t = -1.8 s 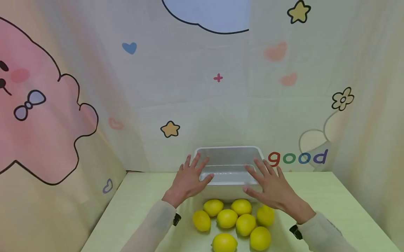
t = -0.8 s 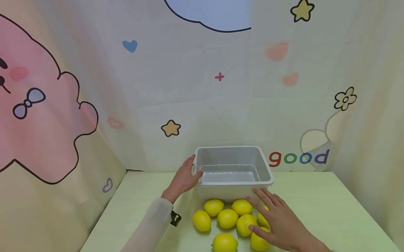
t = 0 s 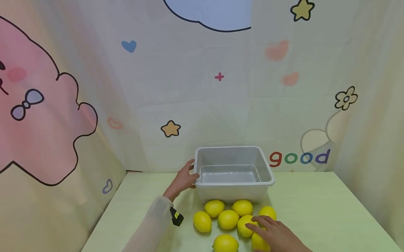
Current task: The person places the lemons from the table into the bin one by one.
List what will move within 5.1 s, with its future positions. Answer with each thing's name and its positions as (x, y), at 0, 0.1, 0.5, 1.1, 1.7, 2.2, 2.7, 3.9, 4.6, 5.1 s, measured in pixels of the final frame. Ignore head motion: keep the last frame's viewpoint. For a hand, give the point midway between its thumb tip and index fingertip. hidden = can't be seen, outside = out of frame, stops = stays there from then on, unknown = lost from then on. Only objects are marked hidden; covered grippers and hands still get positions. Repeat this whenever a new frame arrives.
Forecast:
yellow lemon: (261, 240) (261, 240) (261, 240) (261, 240) (260, 243) (259, 244) (260, 239) (259, 205) (255, 183) (248, 170)
right hand: (246, 231) (246, 234) (248, 239) (247, 242) (247, 243) (247, 243) (248, 236) (249, 200) (246, 181) (241, 169)

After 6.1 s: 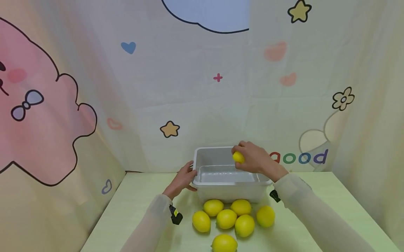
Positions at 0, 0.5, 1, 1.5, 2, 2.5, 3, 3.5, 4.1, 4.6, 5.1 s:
yellow lemon: (239, 157) (237, 154) (236, 152) (235, 155) (236, 156) (238, 182) stops
right hand: (234, 158) (234, 155) (234, 156) (233, 157) (233, 159) (234, 159) (233, 158) (234, 157) (234, 161) (234, 169) (235, 177)

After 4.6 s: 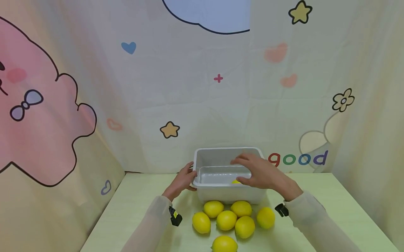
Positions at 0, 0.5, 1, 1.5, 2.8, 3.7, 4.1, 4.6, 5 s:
yellow lemon: (245, 227) (245, 227) (245, 227) (245, 227) (246, 235) (245, 236) (245, 235) (245, 227) (247, 220)
right hand: (234, 170) (235, 178) (238, 191) (243, 206) (237, 230) (237, 234) (238, 232) (237, 225) (238, 217)

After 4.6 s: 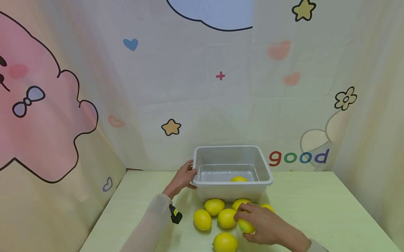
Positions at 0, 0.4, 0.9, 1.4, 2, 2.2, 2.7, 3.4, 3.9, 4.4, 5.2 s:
yellow lemon: (246, 225) (248, 218) (251, 207) (253, 195) (254, 180) (253, 175) (249, 165) (245, 153) (244, 145) (245, 144) (240, 148)
right hand: (238, 223) (239, 215) (241, 204) (243, 192) (243, 179) (242, 175) (239, 165) (236, 154) (236, 147) (238, 146) (235, 151)

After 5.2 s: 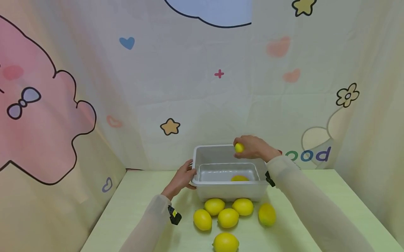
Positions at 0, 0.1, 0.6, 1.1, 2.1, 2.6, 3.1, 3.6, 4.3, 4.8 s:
yellow lemon: (240, 148) (239, 148) (239, 151) (240, 153) (238, 173) stops
right hand: (235, 150) (235, 151) (235, 154) (237, 155) (235, 149) (237, 152) (235, 162) (235, 174) (243, 189) (252, 200)

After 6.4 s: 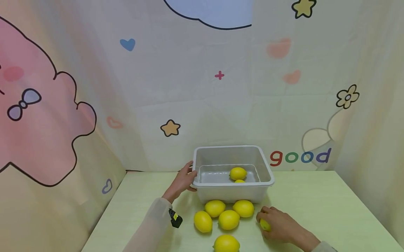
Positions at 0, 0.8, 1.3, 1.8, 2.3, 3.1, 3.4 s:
yellow lemon: (266, 223) (268, 220) (268, 211) (264, 196) (260, 180) (243, 157) (240, 151)
right hand: (258, 221) (258, 218) (256, 208) (254, 194) (250, 179) (235, 157) (233, 152)

